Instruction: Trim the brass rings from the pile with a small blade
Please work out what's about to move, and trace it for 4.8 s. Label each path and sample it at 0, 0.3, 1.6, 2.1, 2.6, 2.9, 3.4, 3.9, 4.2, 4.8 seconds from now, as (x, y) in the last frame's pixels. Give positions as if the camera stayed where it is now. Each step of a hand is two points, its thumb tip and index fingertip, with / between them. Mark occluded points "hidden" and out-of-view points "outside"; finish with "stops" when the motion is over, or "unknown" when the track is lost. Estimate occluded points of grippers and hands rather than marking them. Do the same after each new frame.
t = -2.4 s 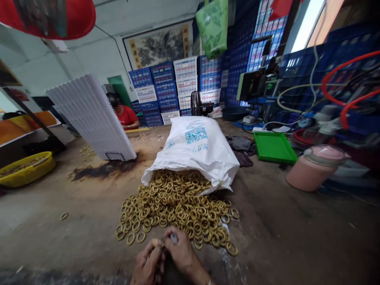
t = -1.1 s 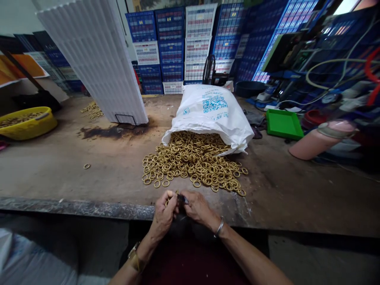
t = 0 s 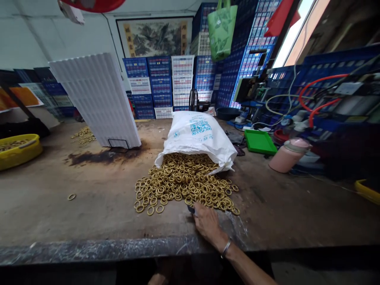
small blade: (191, 209) (201, 209) (190, 214) (192, 215) (183, 226) (188, 206) (189, 200) (192, 206) (190, 208) (186, 219)
brass ring: hidden (191, 214) (180, 223) (179, 224) (176, 225) (177, 224) (167, 241) hidden hidden hidden
brass ring: hidden hidden hidden hidden hidden hidden (188, 207) (183, 218) (180, 218) (178, 220)
right hand: (198, 214)/(194, 212) (194, 212)/(195, 216) (182, 219)/(184, 223) (184, 220)/(184, 224) (186, 229)/(183, 228) (191, 209)/(190, 203) (190, 204)/(191, 201) (184, 213)/(186, 212) (181, 213)/(185, 217) (185, 222)/(184, 226)

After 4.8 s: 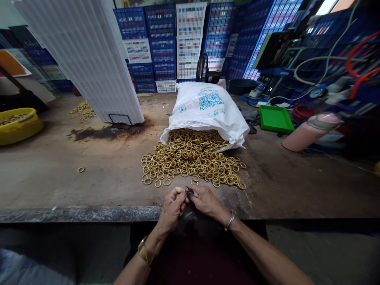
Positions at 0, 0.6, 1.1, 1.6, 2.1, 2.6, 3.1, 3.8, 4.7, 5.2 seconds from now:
small blade: (192, 192) (199, 180) (198, 180) (201, 180) (199, 182) (193, 193) (198, 183) (197, 190) (200, 182) (195, 184)
brass ring: (186, 192) (185, 194) (178, 204) hidden hidden hidden hidden hidden hidden hidden
brass ring: hidden hidden hidden (194, 185) (188, 192) (183, 190) (186, 190) (187, 192) (179, 190) (174, 199)
left hand: (186, 192)/(186, 196) (184, 194)/(184, 200) (178, 191)/(181, 196) (183, 192)/(183, 190) (186, 188)/(186, 193) (183, 187)/(181, 186) (184, 190)/(185, 190) (185, 191)/(186, 196) (178, 190)/(179, 195) (174, 189)/(176, 192)
right hand: (192, 194)/(190, 197) (197, 182)/(198, 179) (197, 182)/(197, 179) (198, 182)/(198, 184) (190, 186)/(193, 190) (186, 193)/(184, 191) (189, 186)/(189, 189) (191, 190)/(191, 195) (197, 185)/(195, 184) (195, 187)/(194, 185)

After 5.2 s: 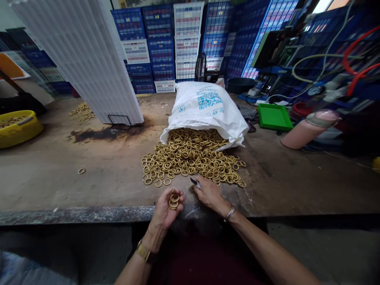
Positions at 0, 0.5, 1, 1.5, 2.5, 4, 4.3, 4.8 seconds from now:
small blade: (195, 183) (198, 181) (195, 184) (191, 194) (196, 172) (194, 179) (190, 190) (186, 191)
brass ring: (194, 188) (190, 194) (188, 193) (186, 191) (178, 200) hidden hidden hidden
brass ring: hidden hidden hidden hidden (193, 175) (185, 190) (183, 189) (181, 191)
left hand: (174, 188)/(177, 192) (188, 194)/(190, 191) (188, 193)/(189, 197) (184, 191)/(185, 195) (180, 194)/(181, 193) (182, 189)/(182, 193) stops
right hand: (195, 187)/(195, 184) (189, 187)/(192, 188) (188, 188)/(190, 193) (191, 198)/(189, 201) (196, 174)/(195, 170) (188, 185)/(187, 188) (189, 192)/(187, 194) (189, 194)/(186, 193)

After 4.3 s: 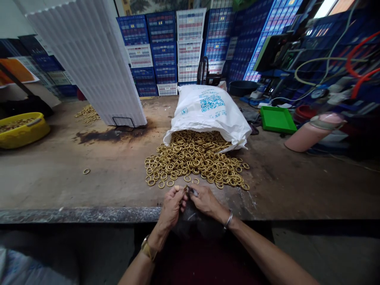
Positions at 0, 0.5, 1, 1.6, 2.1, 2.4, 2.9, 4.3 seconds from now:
small blade: (193, 192) (188, 193) (193, 183) (192, 185) (197, 184) (197, 184) (195, 187) (194, 186)
brass ring: (186, 190) (184, 193) (184, 191) (184, 196) (186, 192) (186, 196) (185, 194) (189, 197)
left hand: (184, 189)/(184, 193) (183, 189)/(182, 194) (179, 189)/(182, 194) (183, 193)/(181, 199) (184, 193)/(182, 191) (186, 192)/(185, 194) (188, 194)/(187, 197) (186, 198)/(186, 199)
right hand: (192, 194)/(190, 196) (192, 196)/(189, 195) (187, 188)/(188, 195) (184, 192)/(183, 196) (187, 190)/(188, 188) (187, 189)/(189, 189) (187, 190)/(189, 194) (195, 193)/(191, 191)

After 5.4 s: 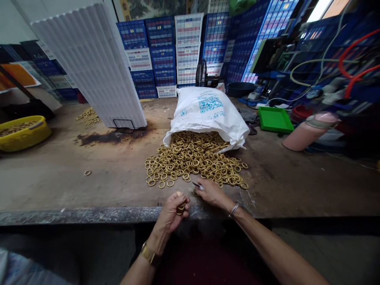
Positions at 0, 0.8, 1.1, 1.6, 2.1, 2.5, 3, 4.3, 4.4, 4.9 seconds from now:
brass ring: (195, 191) (194, 195) (192, 196) (189, 194) (188, 191) (190, 192) (189, 194) (186, 194) (186, 195) hidden
brass ring: hidden hidden hidden hidden hidden hidden hidden (192, 186) (191, 190) (188, 193)
left hand: (185, 195)/(183, 200) (191, 195)/(192, 197) (193, 196)/(194, 193) (189, 194)/(190, 197) (188, 193)/(189, 198) (187, 192)/(186, 196) (190, 196)/(189, 199) (188, 194)/(186, 188) stops
right hand: (196, 190)/(199, 190) (193, 194)/(197, 196) (190, 193)/(195, 198) (190, 190)/(193, 193) (189, 188)/(190, 191) (194, 189)/(194, 194) (198, 192)/(196, 191) (196, 185)/(195, 185) (195, 187)/(193, 187) (192, 190)/(191, 192)

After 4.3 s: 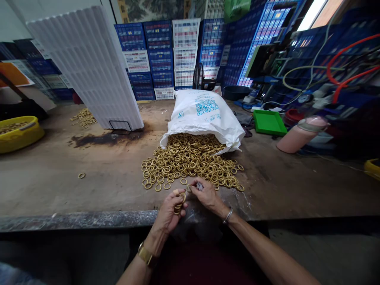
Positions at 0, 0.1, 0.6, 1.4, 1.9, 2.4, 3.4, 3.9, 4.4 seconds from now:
small blade: (199, 186) (199, 189) (197, 191) (195, 186) (195, 187) (189, 198) (192, 185) (189, 183) (184, 180)
brass ring: (189, 188) (188, 192) (185, 196) (185, 196) (185, 196) (183, 199) hidden hidden hidden
left hand: (184, 197)/(183, 191) (184, 195)/(183, 192) (183, 192)/(184, 193) (185, 195)/(185, 198) stops
right hand: (192, 187)/(192, 188) (192, 189)/(190, 190) (189, 193)/(187, 194) (188, 192)/(189, 194) (189, 191)/(188, 193) (192, 201)/(189, 203) (197, 190)/(195, 187) (188, 186)/(188, 181) (185, 184)/(185, 180)

